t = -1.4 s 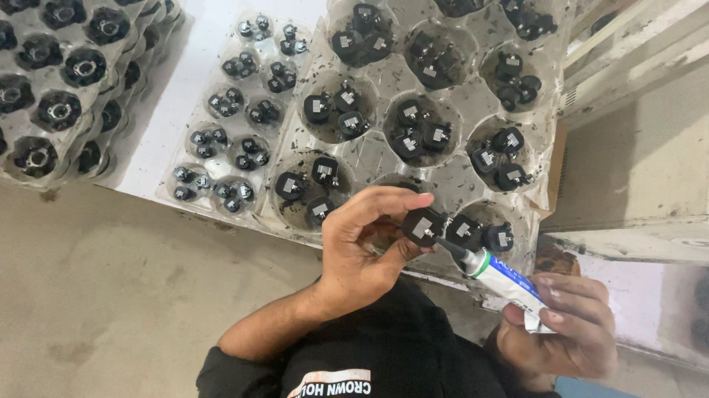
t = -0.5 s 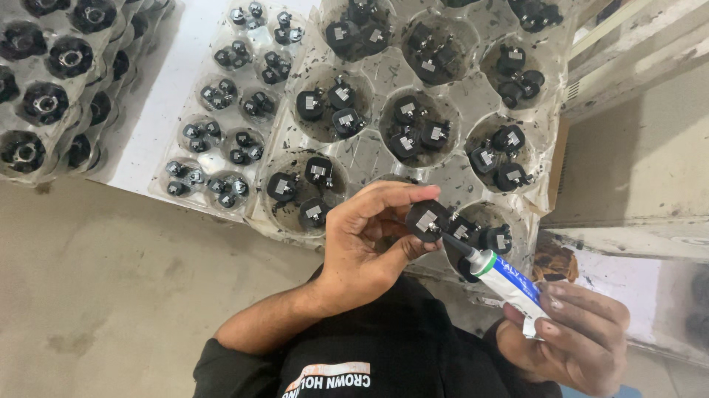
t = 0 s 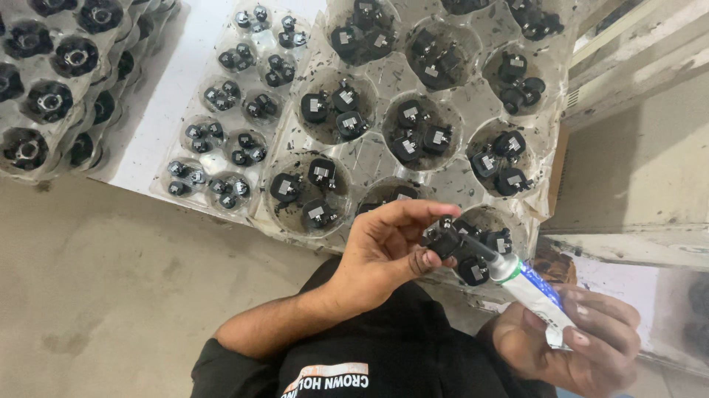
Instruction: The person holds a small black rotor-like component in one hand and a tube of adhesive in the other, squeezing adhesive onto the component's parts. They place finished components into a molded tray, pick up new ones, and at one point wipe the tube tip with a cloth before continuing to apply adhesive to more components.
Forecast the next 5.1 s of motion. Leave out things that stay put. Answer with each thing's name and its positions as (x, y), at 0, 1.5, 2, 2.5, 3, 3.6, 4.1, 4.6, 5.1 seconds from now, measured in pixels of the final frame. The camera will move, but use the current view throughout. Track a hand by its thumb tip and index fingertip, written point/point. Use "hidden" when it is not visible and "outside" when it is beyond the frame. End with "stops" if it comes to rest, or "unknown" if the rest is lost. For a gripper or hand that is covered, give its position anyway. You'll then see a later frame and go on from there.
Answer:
white and blue adhesive tube: (527, 287) (609, 288) (617, 274) (622, 259) (562, 279) (501, 289) (499, 289) (500, 291) (522, 291)
black round component with label: hidden hidden hidden outside (429, 223) (418, 231) (426, 230) (426, 227) (442, 242)
left hand: (436, 259)/(449, 215) (442, 16)/(422, 0) outside (484, 9)/outside (427, 240)/(436, 196) (410, 247)/(422, 205) (421, 248)/(432, 204) (425, 247)/(433, 200) (432, 259)/(445, 217)
right hand: (547, 308)/(575, 328) (621, 311)/(663, 330) (629, 296)/(664, 306) (615, 279)/(649, 286) (572, 292)/(625, 307) (498, 307)/(545, 317) (495, 321)/(547, 324) (497, 314)/(545, 327) (535, 302)/(575, 327)

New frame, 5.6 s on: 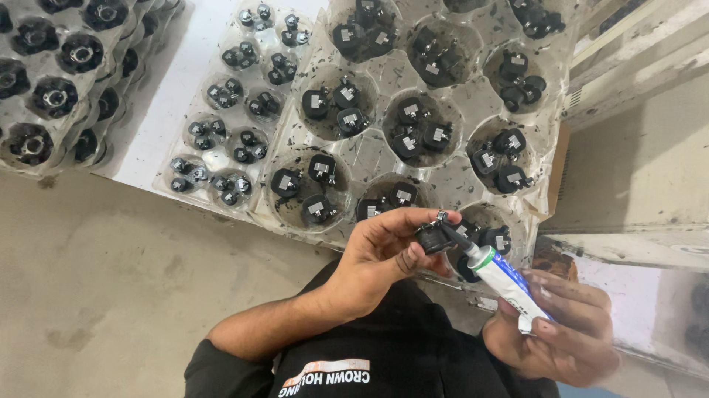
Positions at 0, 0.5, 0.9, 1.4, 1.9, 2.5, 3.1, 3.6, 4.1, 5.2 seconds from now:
white and blue adhesive tube: (504, 282) (542, 291) (574, 290) (587, 287) (588, 287) (593, 285) (520, 300) (487, 307) (488, 307) (487, 300)
black round component with label: (435, 235) (434, 237) (442, 167) outside outside outside hidden hidden hidden hidden
black round component with label: hidden hidden hidden hidden hidden (447, 25) (400, 244) (395, 253) (403, 253) (413, 263)
left hand: (418, 252)/(441, 218) (426, 253)/(438, 214) (433, 189)/(443, 142) (462, 9)/outside unknown
right hand: (508, 295)/(546, 315) (552, 300)/(600, 324) (592, 311)/(630, 329) (609, 313)/(646, 328) (608, 309)/(645, 329) (607, 304)/(641, 317) (540, 308)/(592, 329) (495, 314)/(540, 338) (483, 333)/(531, 342) (506, 311)/(543, 335)

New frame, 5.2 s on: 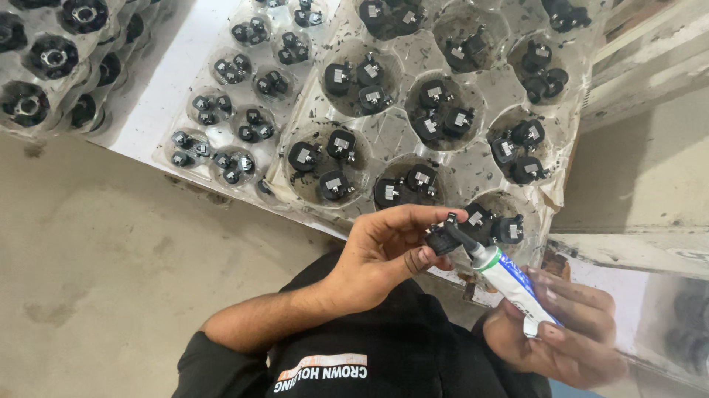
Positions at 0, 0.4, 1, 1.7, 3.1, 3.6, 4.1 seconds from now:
white and blue adhesive tube: (508, 282) (505, 274) (582, 289) (600, 284) (618, 287) (499, 280) (489, 276)
black round component with label: (444, 237) (438, 229) (449, 197) (458, 24) stops
black round component with label: hidden hidden hidden hidden (487, 147) (407, 209) (411, 216)
left hand: (432, 253)/(450, 215) (422, 243)/(443, 210) (440, 209)/(455, 163) (438, 23)/(449, 5) (479, 170)/(483, 122) (402, 218)/(406, 183) (396, 234)/(417, 187)
right hand: (528, 293)/(566, 317) (516, 284)/(557, 312) (593, 302)/(642, 329) (617, 303)/(662, 332) (623, 298)/(661, 316) (511, 293)/(563, 308) (479, 297)/(533, 305)

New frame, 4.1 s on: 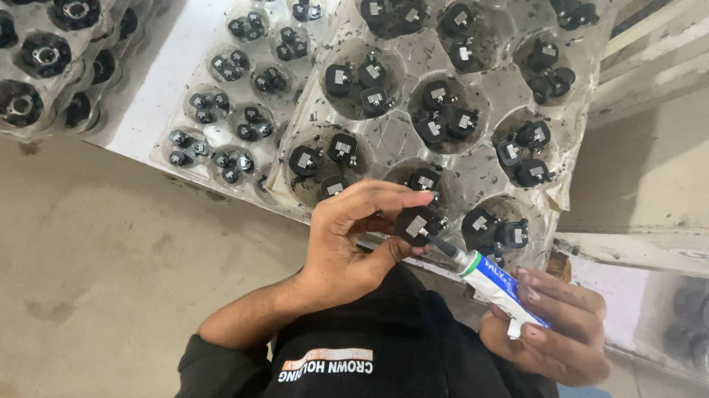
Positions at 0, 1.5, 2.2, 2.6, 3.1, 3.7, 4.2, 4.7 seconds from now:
white and blue adhesive tube: (495, 285) (508, 288) (520, 290) (612, 308) (649, 309) (705, 313) (692, 310) (637, 318)
black round component with label: (417, 226) (437, 243) (434, 247) (486, 66) (519, 41) (518, 50) stops
black round component with label: (465, 55) (465, 55) (465, 55) hidden hidden hidden hidden (586, 308)
large clear molded tray: (450, 104) (450, 104) (450, 104) (450, 104) (437, 105) (433, 101) (444, 112) (444, 112)
left hand: (401, 244)/(423, 197) (426, 262)/(441, 222) (424, 259)/(442, 221) (475, 87)/(484, 38) (493, 56)/(499, 24) (480, 61)/(451, 25) (507, 84)/(491, 51) (574, 322)/(571, 256)
right hand: (485, 306)/(541, 317) (505, 294)/(555, 317) (528, 300)/(585, 327) (634, 334)/(672, 355) (671, 330)/outside outside outside (646, 325)/(701, 335)

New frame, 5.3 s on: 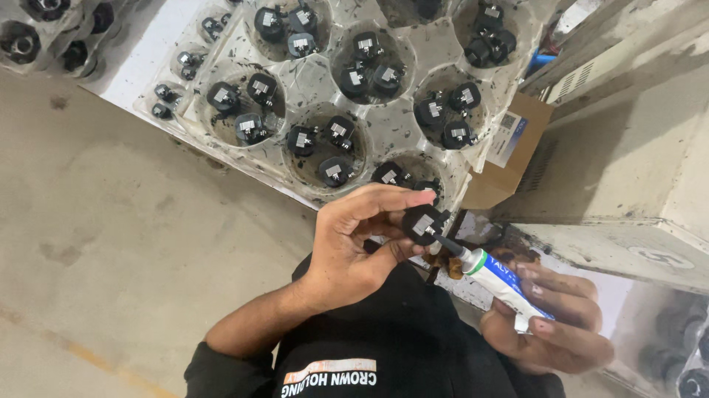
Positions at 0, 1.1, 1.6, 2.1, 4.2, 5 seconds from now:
white and blue adhesive tube: (498, 281) (491, 279) (499, 278) (488, 278) (559, 263) (522, 256)
black round component with label: (422, 224) (402, 205) (417, 229) (410, 228) hidden outside
black round component with label: (491, 15) (491, 15) (491, 15) (491, 15) (499, 7) (432, 178)
left hand: (413, 244)/(427, 195) (413, 235)/(418, 182) (415, 251)/(434, 210) (405, 248)/(427, 211) (482, 33)/(488, 6) (428, 207)/(428, 174)
right hand: (495, 297)/(553, 314) (479, 289)/(530, 305) (514, 301)/(550, 318) (490, 306)/(533, 312) (573, 279)/(612, 304) (533, 260)/(577, 277)

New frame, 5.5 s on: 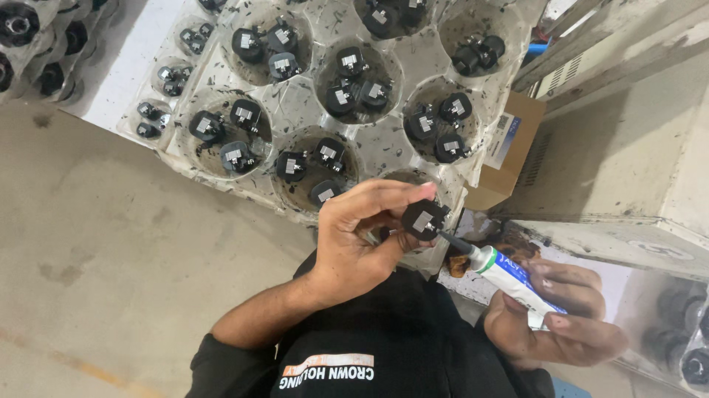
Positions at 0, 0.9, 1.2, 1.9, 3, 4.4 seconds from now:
white and blue adhesive tube: (510, 279) (502, 291) (507, 291) (504, 282) (543, 273) (543, 278)
black round component with label: (423, 220) (418, 225) (422, 237) (430, 236) (469, 11) (467, 25)
left hand: (419, 237)/(431, 190) (420, 244)/(429, 197) (429, 255)/(433, 203) (420, 255)/(435, 216) (444, 13)/(457, 1) (437, 233)/(447, 173)
right hand: (528, 283)/(573, 307) (487, 307)/(551, 324) (515, 294)/(569, 326) (514, 291)/(559, 318) (554, 283)/(596, 304) (555, 272)/(601, 297)

